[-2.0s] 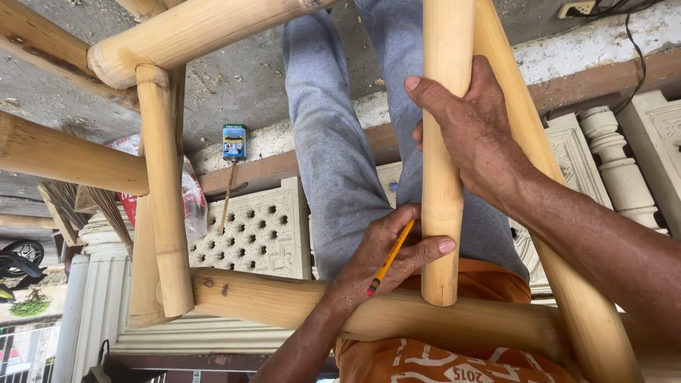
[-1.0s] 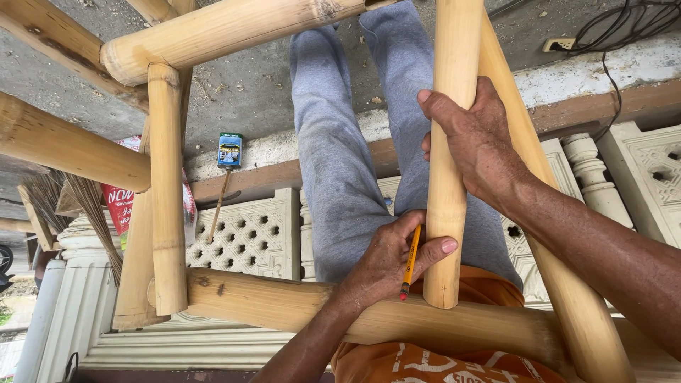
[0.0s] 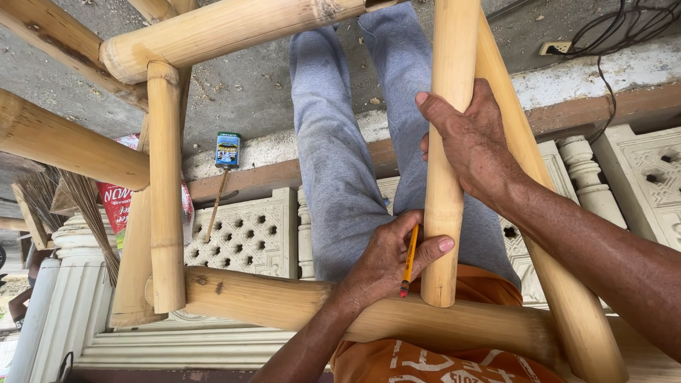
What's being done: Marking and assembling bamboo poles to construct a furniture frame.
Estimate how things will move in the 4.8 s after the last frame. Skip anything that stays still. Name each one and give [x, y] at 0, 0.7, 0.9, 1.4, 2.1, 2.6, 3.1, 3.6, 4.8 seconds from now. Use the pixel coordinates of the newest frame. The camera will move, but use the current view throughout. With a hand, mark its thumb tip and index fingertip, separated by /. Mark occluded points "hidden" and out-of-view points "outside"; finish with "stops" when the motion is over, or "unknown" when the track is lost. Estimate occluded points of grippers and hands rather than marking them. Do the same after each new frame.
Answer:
yellow pencil: [410, 260] [387, 251] [394, 254] [399, 270] [462, 295] [418, 274] [460, 284] [395, 288] [375, 371]
short bamboo pole: [449, 144] [448, 143] [450, 142] [444, 142] [442, 141] [443, 140] [442, 141] [440, 145] [388, 223]
left hand: [450, 244]/[442, 232] [420, 262]/[410, 263] [424, 272]/[413, 276] [427, 290]/[422, 295] [462, 308]/[452, 307] [441, 305]/[440, 309] [469, 298]/[460, 299] [447, 303]/[448, 306] [419, 349]/[381, 294]
right hand: [421, 96]/[446, 93] [422, 100]/[447, 96] [422, 101]/[445, 95] [418, 104]/[441, 98] [417, 104]/[440, 98] [418, 105]/[440, 93] [417, 104]/[440, 92] [416, 106]/[438, 94] [354, 185]/[368, 175]

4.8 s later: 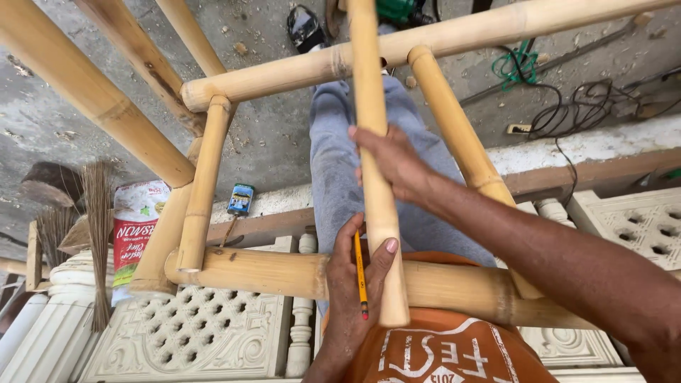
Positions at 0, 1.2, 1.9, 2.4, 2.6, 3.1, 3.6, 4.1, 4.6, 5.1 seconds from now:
yellow pencil: [361, 272] [419, 252] [426, 279] [339, 317] [386, 313] [351, 317] [350, 310] [410, 346] [385, 337] [377, 338]
short bamboo pole: [375, 160] [419, 195] [398, 179] [386, 175] [395, 185] [395, 191] [395, 191] [405, 204] [386, 183] [378, 176]
bamboo furniture frame: [340, 62] [340, 62] [340, 62] [334, 64] [334, 64] [333, 72] [332, 85] [335, 105] [340, 106] [343, 120]
left hand: [395, 240]/[369, 216] [441, 243]/[430, 223] [422, 265]/[401, 240] [346, 285]/[332, 266] [391, 286]/[386, 273] [350, 292]/[344, 284] [346, 304]/[342, 296] [437, 351]/[418, 335] [421, 341]/[411, 319] [384, 333]/[381, 328]
right hand: [352, 125]/[362, 133] [389, 164]/[400, 170] [374, 146]/[381, 154] [373, 145]/[396, 134] [372, 194]/[395, 155] [494, 237]/[503, 191] [492, 289]/[485, 252] [600, 282]/[597, 271] [602, 279]/[599, 271] [604, 290]/[596, 281]

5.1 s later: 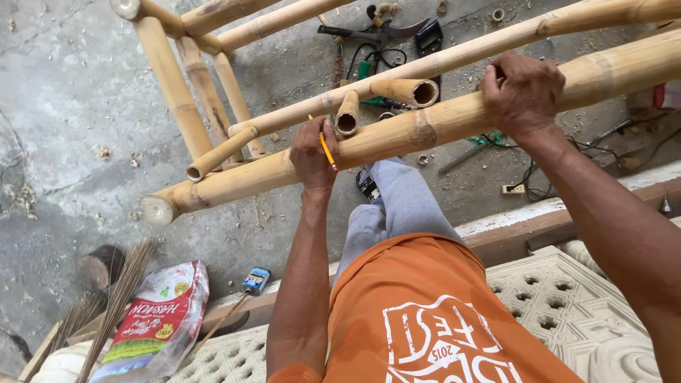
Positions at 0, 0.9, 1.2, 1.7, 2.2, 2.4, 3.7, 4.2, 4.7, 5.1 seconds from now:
yellow pencil: [326, 148] [305, 144] [353, 139] [354, 103] [332, 103] [342, 86] [352, 83] [345, 85] [344, 77] [327, 76]
short bamboo pole: [402, 90] [402, 90] [402, 90] [403, 91] [396, 101] [396, 102] [394, 107] [394, 107] [392, 104] [403, 100]
bamboo furniture frame: [327, 103] [328, 96] [331, 85] [326, 91] stops
left hand: [325, 122]/[324, 121] [302, 115]/[299, 105] [340, 95]/[330, 87] [363, 58]/[364, 60] [354, 72]/[356, 72] [375, 64]/[378, 67] [391, 77]/[393, 80] [387, 75]/[389, 77] [378, 69]/[379, 71] [328, 52]/[324, 41]
right hand: [495, 69]/[498, 80] [497, 69]/[492, 75] [492, 65]/[487, 63] [401, 74]/[402, 95] [386, 89]/[390, 106] [387, 88]/[388, 109] [394, 83]/[390, 105] [393, 85]/[389, 107] [391, 81]/[388, 102] [385, 84]/[391, 96]

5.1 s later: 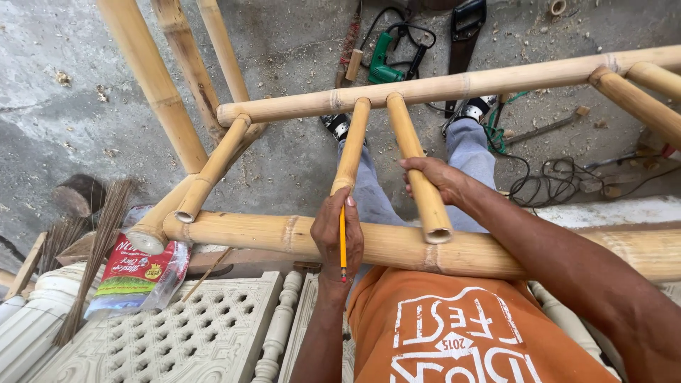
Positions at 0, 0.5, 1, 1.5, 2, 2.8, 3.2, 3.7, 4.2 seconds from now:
yellow pencil: [343, 238] [341, 239] [340, 251] [352, 242] [334, 246] [336, 253] [347, 238] [354, 209] [402, 152]
short bamboo pole: [416, 165] [399, 163] [402, 162] [392, 175] [411, 174] [386, 177] [523, 112] [476, 98] [425, 78]
left hand: [348, 198]/[346, 188] [342, 195]/[336, 185] [337, 196]/[331, 186] [343, 195]/[337, 184] [327, 199]/[321, 189] [327, 203]/[324, 191] [333, 200]/[327, 191] [361, 171]/[357, 166] [426, 135]/[416, 144]
right hand: [401, 163]/[405, 169] [388, 164]/[391, 174] [392, 164]/[396, 175] [380, 157]/[385, 166] [394, 159]/[398, 163] [383, 164]/[387, 166] [505, 104]/[503, 111] [457, 94]/[457, 101] [409, 79]/[415, 83]

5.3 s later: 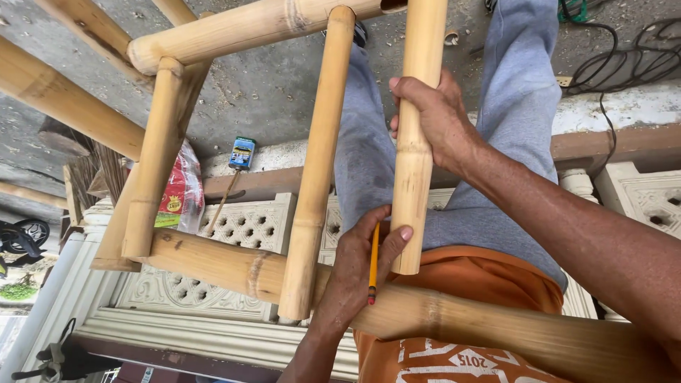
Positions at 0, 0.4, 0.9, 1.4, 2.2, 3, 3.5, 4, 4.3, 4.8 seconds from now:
yellow pencil: [373, 262] [385, 252] [399, 252] [397, 253] [399, 253] [363, 233] [380, 244] [454, 264] [405, 244] [384, 248]
short bamboo pole: [417, 122] [424, 126] [438, 127] [438, 128] stops
left hand: [406, 226]/[393, 206] [419, 232]/[411, 222] [428, 235]/[415, 242] [429, 238]/[415, 249] [427, 237]/[414, 248] [404, 244]/[395, 255] [409, 254]/[399, 264] [462, 270]/[445, 265] [436, 272]/[422, 284] [421, 267]/[414, 277]
right hand: [396, 82]/[410, 79] [403, 97]/[414, 93] [417, 99]/[427, 99] [416, 100]/[426, 101] [416, 104]/[428, 100] [413, 108]/[426, 101] stops

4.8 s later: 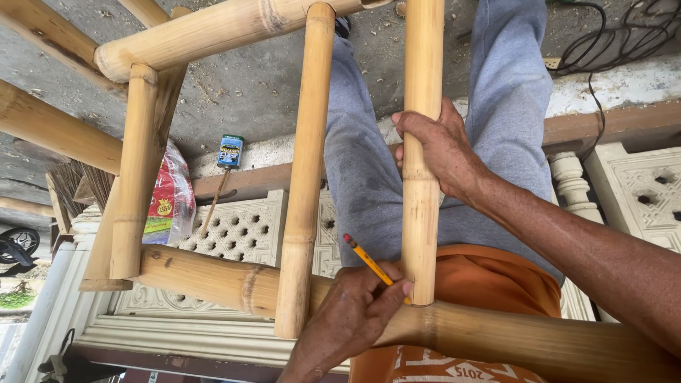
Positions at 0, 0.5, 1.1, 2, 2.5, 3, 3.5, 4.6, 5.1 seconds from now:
yellow pencil: [375, 267] [424, 273] [351, 296] [351, 330] [385, 306] [417, 294] [387, 286] outside outside
short bamboo pole: [421, 140] [423, 140] [421, 140] [371, 187] [394, 253] [421, 256] [401, 253] [385, 247] outside
bamboo furniture frame: [270, 15] [270, 15] [270, 15] [270, 15] [270, 15] [270, 15] [270, 15] [270, 15] [272, 31]
left hand: [412, 287]/[406, 296] [448, 288]/[435, 298] [398, 309]/[395, 307] [386, 306]/[361, 262] [424, 327]/[402, 281] [459, 333]/[435, 287] [425, 325]/[414, 284] outside/[411, 378] outside
right hand: [397, 119]/[413, 109] [398, 119]/[413, 106] [398, 119]/[413, 106] [345, 154]/[354, 150] [368, 196]/[372, 196] [393, 192]/[398, 186] [377, 188]/[382, 184] [364, 147]/[369, 153] outside

